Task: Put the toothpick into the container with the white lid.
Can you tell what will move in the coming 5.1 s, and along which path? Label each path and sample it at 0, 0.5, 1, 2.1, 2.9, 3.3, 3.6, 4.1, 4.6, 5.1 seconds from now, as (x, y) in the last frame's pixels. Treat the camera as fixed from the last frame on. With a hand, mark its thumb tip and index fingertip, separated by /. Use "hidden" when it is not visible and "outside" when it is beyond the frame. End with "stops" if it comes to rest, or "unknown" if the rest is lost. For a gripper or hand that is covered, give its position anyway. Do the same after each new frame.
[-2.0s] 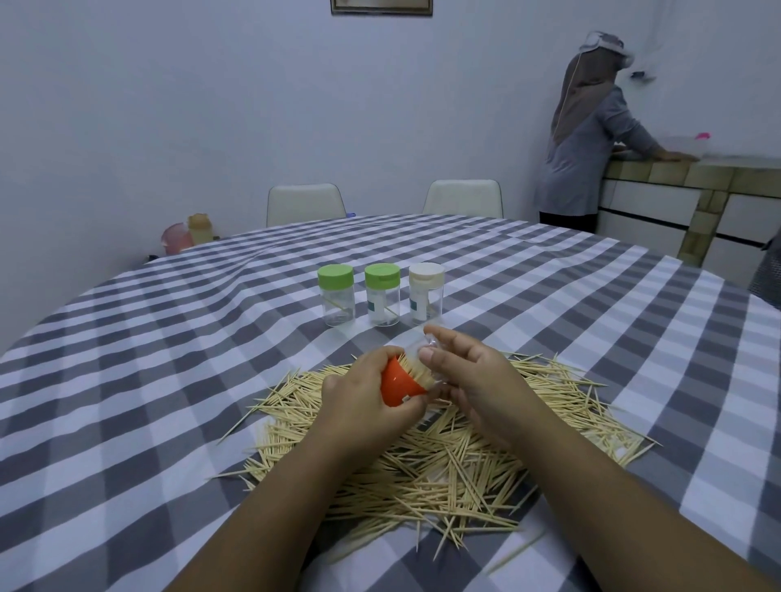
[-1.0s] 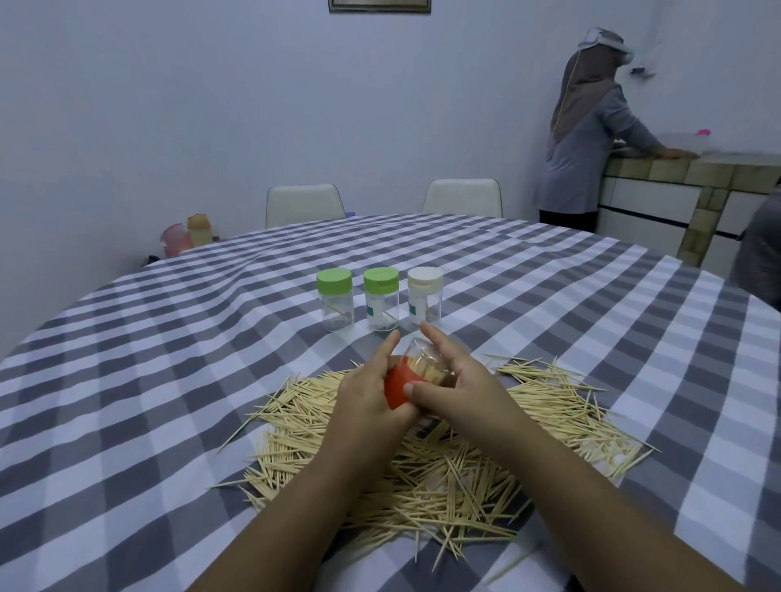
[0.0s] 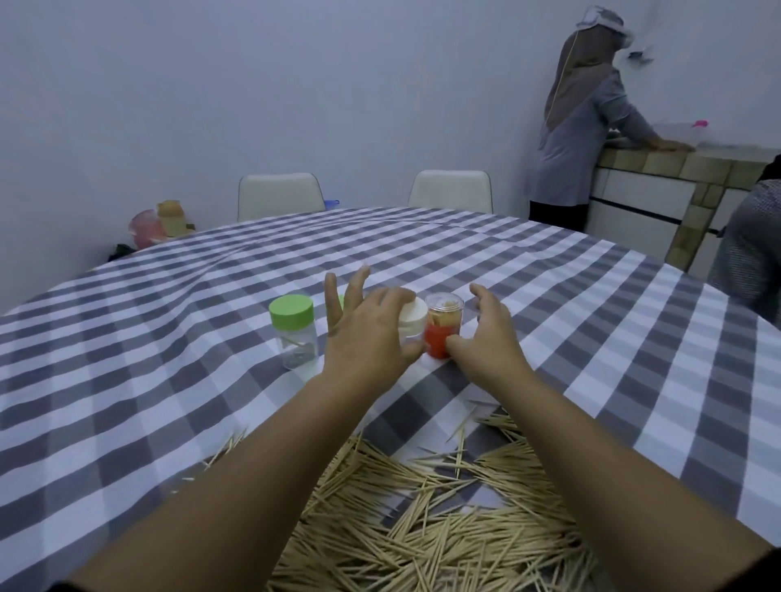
clear jar with white label: (410, 333) (374, 414) (371, 467) (360, 444) (370, 454) (373, 453) (381, 453) (384, 455) stops
white screw lid: (411, 310) (384, 402) (385, 430) (383, 411) stops
bunch of toothpicks: hidden hidden hidden hidden (501, 437) (463, 410) (433, 411) (479, 385) (471, 393) (408, 432)
left hand: (432, 328)/(417, 285) (411, 448)/(363, 325) (420, 513)/(388, 476) (384, 471)/(352, 406) (392, 481)/(357, 411) (397, 480)/(360, 410) (405, 478)/(366, 400) (416, 478)/(375, 389) (418, 485)/(379, 391) (419, 481)/(384, 403)
right hand: (446, 336)/(469, 282) (336, 430)/(368, 388) (343, 440)/(348, 403) (412, 410)/(401, 379) (507, 467)/(493, 454) (464, 422)/(455, 428) (433, 385)/(416, 386) (483, 364)/(466, 360) (471, 367)/(454, 364) (401, 410)/(383, 399)

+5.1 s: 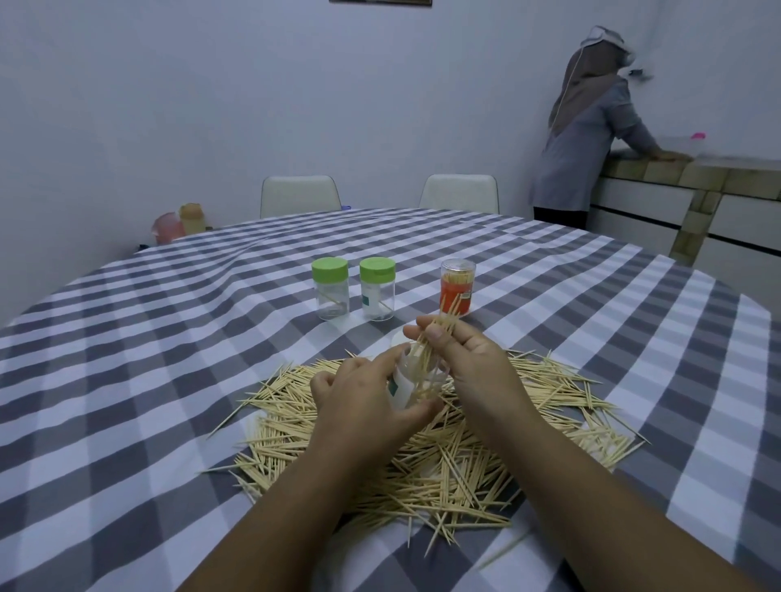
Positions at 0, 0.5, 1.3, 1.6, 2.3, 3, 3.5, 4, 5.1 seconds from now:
bunch of toothpicks: (433, 344) (423, 375) (428, 381) (429, 383) (430, 384) (433, 386) (436, 388) hidden hidden
bunch of toothpicks: hidden hidden hidden hidden (476, 354) (484, 322) (453, 326) (427, 376) hidden
right hand: (428, 325)/(413, 320) (455, 330)/(434, 320) (520, 388)/(486, 378) (528, 386)/(501, 379) (478, 354)/(468, 354) (487, 304)/(481, 296) (454, 313)/(443, 308) (433, 328)/(413, 319) (527, 446)/(490, 397)

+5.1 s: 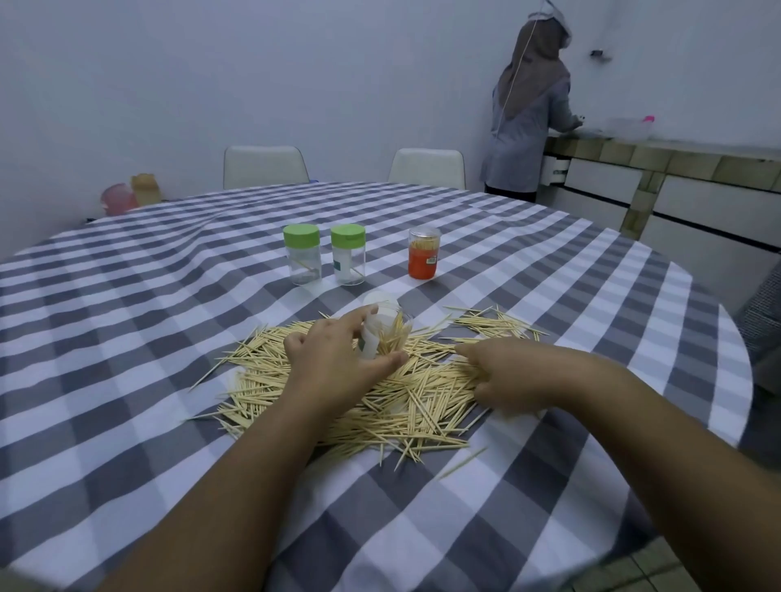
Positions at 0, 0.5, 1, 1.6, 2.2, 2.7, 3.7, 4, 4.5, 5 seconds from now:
bunch of toothpicks: hidden hidden (455, 367) (448, 306) (418, 279) (395, 301) (400, 323) hidden hidden hidden
bunch of toothpicks: hidden hidden hidden hidden hidden hidden hidden hidden (494, 369) (458, 349)
right hand: (482, 385)/(452, 347) (498, 396)/(426, 365) (457, 369)/(441, 363) (458, 317)/(449, 326) (418, 265)/(402, 263) (389, 290)/(372, 289) (485, 384)/(471, 381) (546, 439)/(533, 423) (491, 373)/(474, 353) (468, 350)/(448, 342)

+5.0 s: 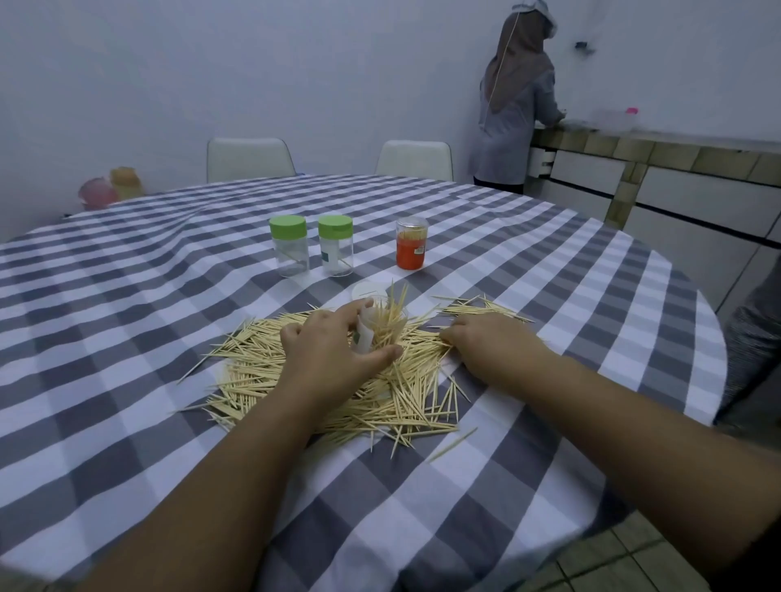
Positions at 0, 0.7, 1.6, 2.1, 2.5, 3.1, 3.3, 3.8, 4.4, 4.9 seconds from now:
bunch of toothpicks: (447, 337) (438, 305) (371, 301) (364, 303) (368, 306) (369, 310) hidden hidden hidden hidden
left hand: (402, 336)/(372, 290) (398, 329)/(367, 283) (392, 324)/(363, 295) (391, 322)/(358, 298) (391, 324)/(366, 297) (392, 325)/(363, 293) (391, 324)/(361, 297) (370, 321)/(365, 315) (395, 325)/(366, 303) (393, 325)/(365, 302)
right hand: (456, 338)/(437, 331) (432, 304)/(427, 299) (379, 300)/(347, 283) (373, 288)/(354, 283) (377, 292)/(345, 287) (369, 289)/(341, 268) (381, 255)/(364, 240) (337, 293)/(334, 270) (457, 328)/(441, 321) (464, 333)/(450, 331)

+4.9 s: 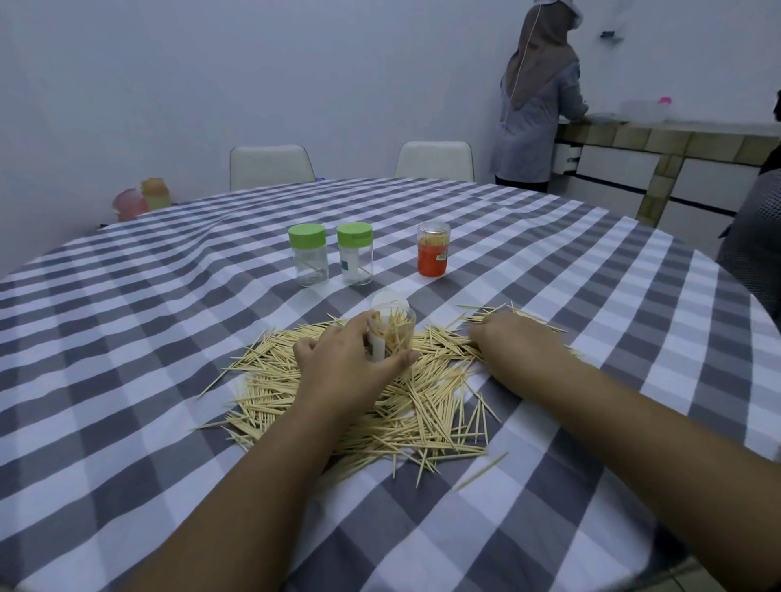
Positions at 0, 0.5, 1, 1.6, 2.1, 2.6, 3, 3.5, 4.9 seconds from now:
clear jar with white label: (390, 334) (393, 336) (396, 335) (392, 337) (388, 340) (377, 339) (390, 337) (395, 335) (364, 320)
bunch of toothpicks: (477, 317) (449, 289) (420, 247) (400, 298) (388, 323) hidden hidden hidden hidden
left hand: (416, 338)/(386, 313) (419, 340)/(389, 312) (424, 342)/(396, 321) (420, 338)/(396, 320) (410, 336)/(399, 327) (387, 332)/(391, 323) (414, 341)/(399, 323) (422, 341)/(396, 317) (389, 318)/(353, 304)
right hand: (491, 344)/(476, 342) (445, 293)/(435, 289) (416, 252)/(405, 238) (389, 298)/(385, 286) (390, 297)/(375, 277) (372, 322)/(360, 311) (397, 292)/(397, 250) (421, 280)/(403, 267) (444, 316)/(419, 323)

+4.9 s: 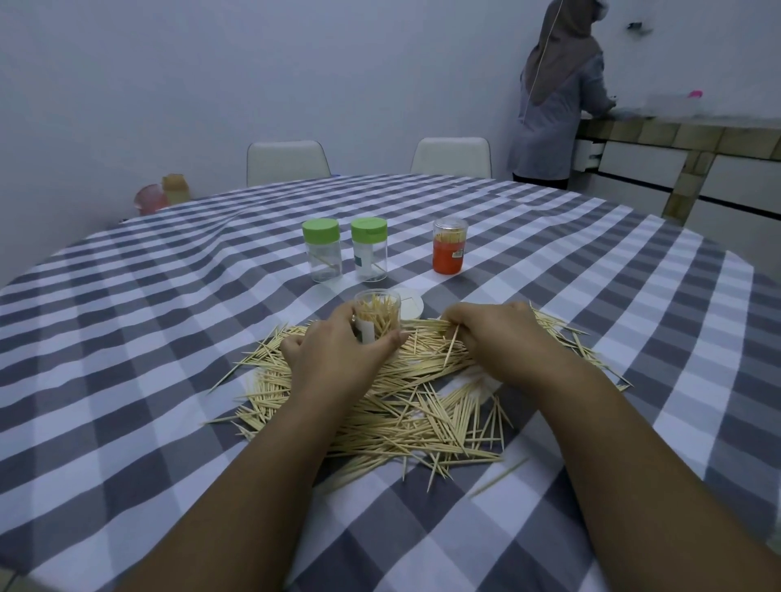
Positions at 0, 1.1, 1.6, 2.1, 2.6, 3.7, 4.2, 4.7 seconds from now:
clear jar with white label: (377, 317) (411, 334) (407, 334) (409, 333) (412, 337) (409, 332) (411, 333) (391, 319)
bunch of toothpicks: (448, 326) (468, 261) (422, 292) (418, 312) (417, 323) hidden hidden hidden
left hand: (402, 316)/(366, 301) (439, 340)/(412, 314) (432, 338)/(407, 314) (433, 338)/(410, 320) (442, 342)/(416, 316) (437, 341)/(414, 306) (437, 340)/(412, 312) (415, 323)/(380, 301)
right hand: (459, 315)/(433, 322) (462, 252)/(441, 248) (414, 282)/(397, 296) (409, 285)/(394, 294) (407, 271)/(403, 281) (411, 284)/(395, 308) (425, 281)/(409, 289) (440, 383)/(428, 307)

